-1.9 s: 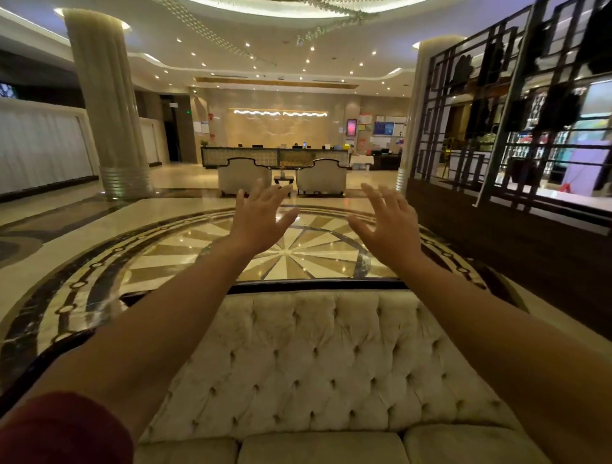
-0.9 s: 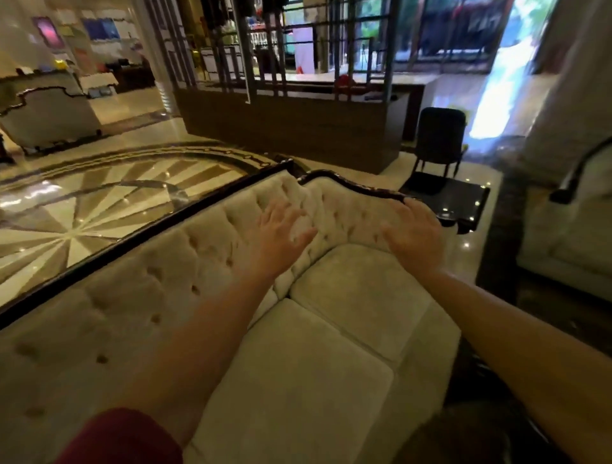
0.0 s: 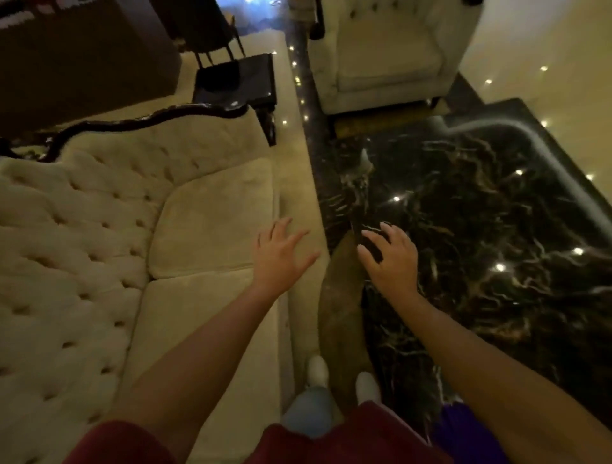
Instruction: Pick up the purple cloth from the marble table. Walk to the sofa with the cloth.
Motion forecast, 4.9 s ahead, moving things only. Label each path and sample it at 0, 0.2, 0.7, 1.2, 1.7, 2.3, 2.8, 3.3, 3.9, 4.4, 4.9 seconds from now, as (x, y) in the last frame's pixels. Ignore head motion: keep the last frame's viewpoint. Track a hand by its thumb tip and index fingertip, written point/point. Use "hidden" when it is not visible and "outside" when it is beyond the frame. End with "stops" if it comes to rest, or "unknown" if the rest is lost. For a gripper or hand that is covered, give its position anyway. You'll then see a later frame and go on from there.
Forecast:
purple cloth: (466, 435) (466, 435) (466, 435) (466, 435) (466, 435) (480, 434) (464, 425) (450, 368) (350, 260) (261, 200) (166, 242)
left hand: (318, 252)/(307, 231) (330, 258)/(325, 238) (391, 305)/(389, 273) (455, 357)/(450, 321) (463, 401)/(451, 362) (474, 419)/(452, 392) (459, 412)/(450, 404) (441, 342)/(441, 349) (344, 245)/(353, 247) (256, 187)/(253, 178) (146, 227)/(124, 221)
right hand: (362, 245)/(367, 232) (377, 257)/(383, 249) (421, 320)/(451, 305) (478, 393)/(514, 379) (482, 428)/(512, 426) (498, 425)/(517, 439) (466, 418)/(468, 420) (452, 365)/(461, 350) (356, 257)/(367, 232) (296, 190)/(322, 159) (189, 240)/(196, 233)

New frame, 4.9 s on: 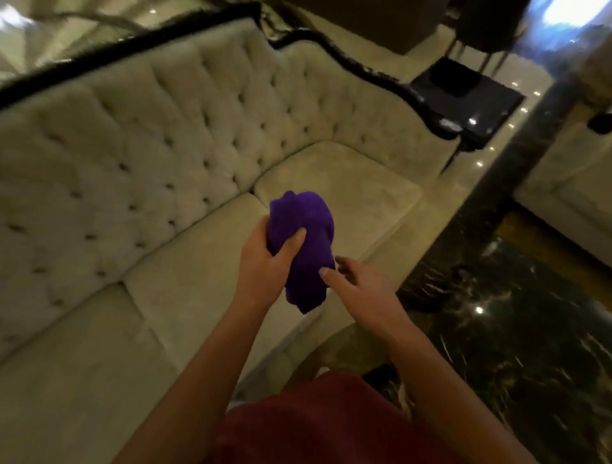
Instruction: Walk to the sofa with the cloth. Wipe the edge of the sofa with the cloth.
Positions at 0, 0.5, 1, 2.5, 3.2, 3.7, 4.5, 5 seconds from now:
purple cloth: (304, 249) (127, 302) (4, 387) outside outside outside outside outside
left hand: (305, 228)/(298, 212) (135, 318)/(134, 297) outside outside outside outside outside outside
right hand: (321, 265)/(328, 251) (131, 272)/(131, 293) outside outside outside outside outside outside

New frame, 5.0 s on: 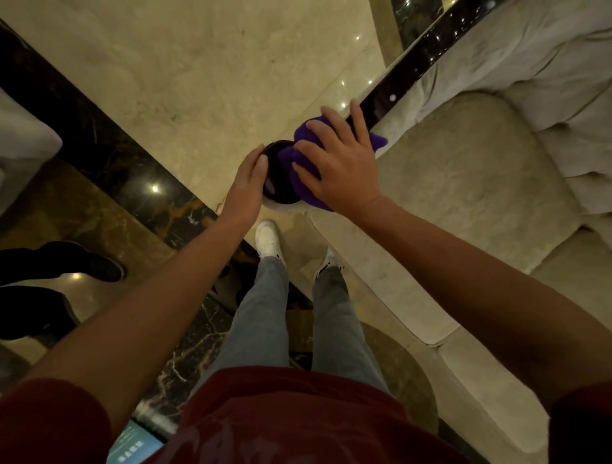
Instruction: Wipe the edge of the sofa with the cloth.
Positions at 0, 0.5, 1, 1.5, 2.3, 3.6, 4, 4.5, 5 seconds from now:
purple cloth: (323, 161) (364, 125) (379, 117) (431, 60) (472, 17) outside outside outside outside
left hand: (263, 153)/(267, 145) (269, 155)/(250, 139) (311, 143)/(301, 130) (314, 140)/(293, 126) (380, 65)/(355, 62) (482, 11)/outside (484, 17)/outside (485, 24)/outside outside
right hand: (301, 155)/(310, 143) (347, 117)/(353, 101) (345, 120)/(338, 110) (428, 21)/(426, 21) (431, 22)/(436, 22) outside outside outside outside

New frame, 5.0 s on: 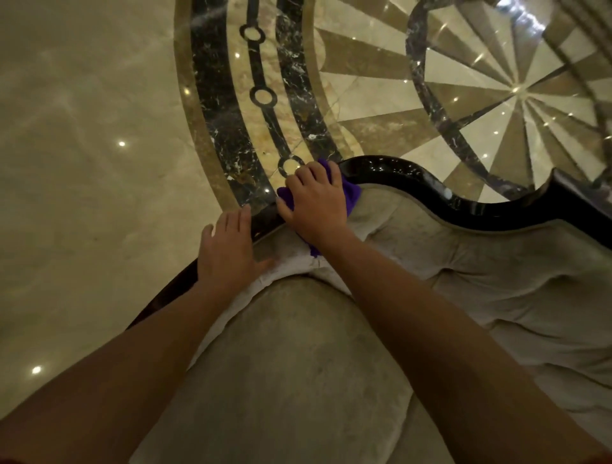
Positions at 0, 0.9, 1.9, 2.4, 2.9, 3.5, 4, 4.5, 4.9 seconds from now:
purple cloth: (320, 199) (424, 206) (463, 231) (537, 217) (543, 214) (569, 235) (582, 257) outside outside
left hand: (280, 255)/(244, 206) (281, 245)/(241, 208) (401, 203)/(396, 150) (404, 201)/(399, 145) (402, 201)/(399, 144) (402, 201)/(398, 149) (533, 180)/(507, 136) outside/(598, 189) outside/(589, 189)
right hand: (281, 195)/(296, 186) (417, 162)/(417, 168) (447, 186)/(459, 203) (486, 203)/(502, 203) (534, 157)/(545, 156) outside outside outside outside

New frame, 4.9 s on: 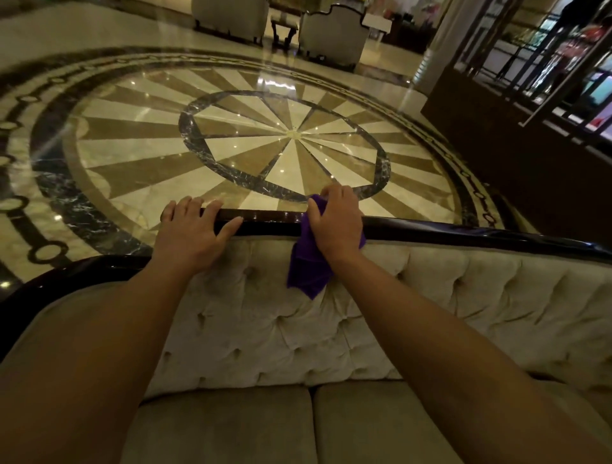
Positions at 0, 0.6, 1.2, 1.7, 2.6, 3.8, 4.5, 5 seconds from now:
purple cloth: (316, 246) (316, 249) (399, 251) (465, 256) (469, 255) (545, 267) outside outside
left hand: (237, 219)/(217, 204) (259, 208)/(234, 193) (354, 209)/(339, 188) (360, 210)/(336, 207) (475, 209)/(455, 208) (560, 221)/(515, 223) outside/(596, 246) outside
right hand: (311, 201)/(323, 196) (300, 211)/(311, 204) (388, 217)/(391, 217) (459, 225)/(464, 227) (460, 227)/(459, 225) (543, 236)/(538, 236) outside outside

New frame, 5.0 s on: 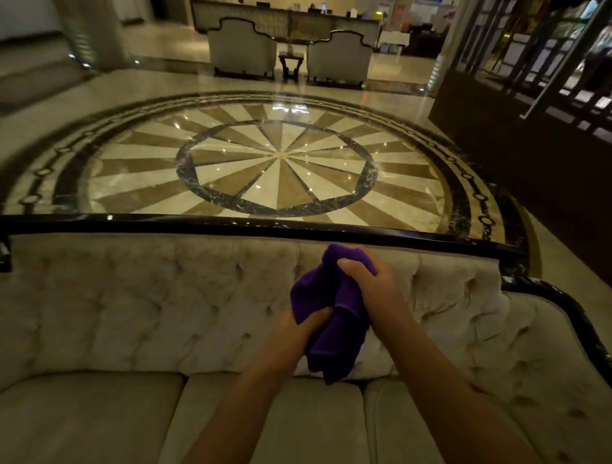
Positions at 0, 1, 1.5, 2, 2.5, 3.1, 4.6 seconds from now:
purple cloth: (333, 311) outside outside outside hidden outside outside
left hand: (333, 309)/(332, 293) outside outside unknown
right hand: (341, 261)/(336, 249) outside outside outside unknown

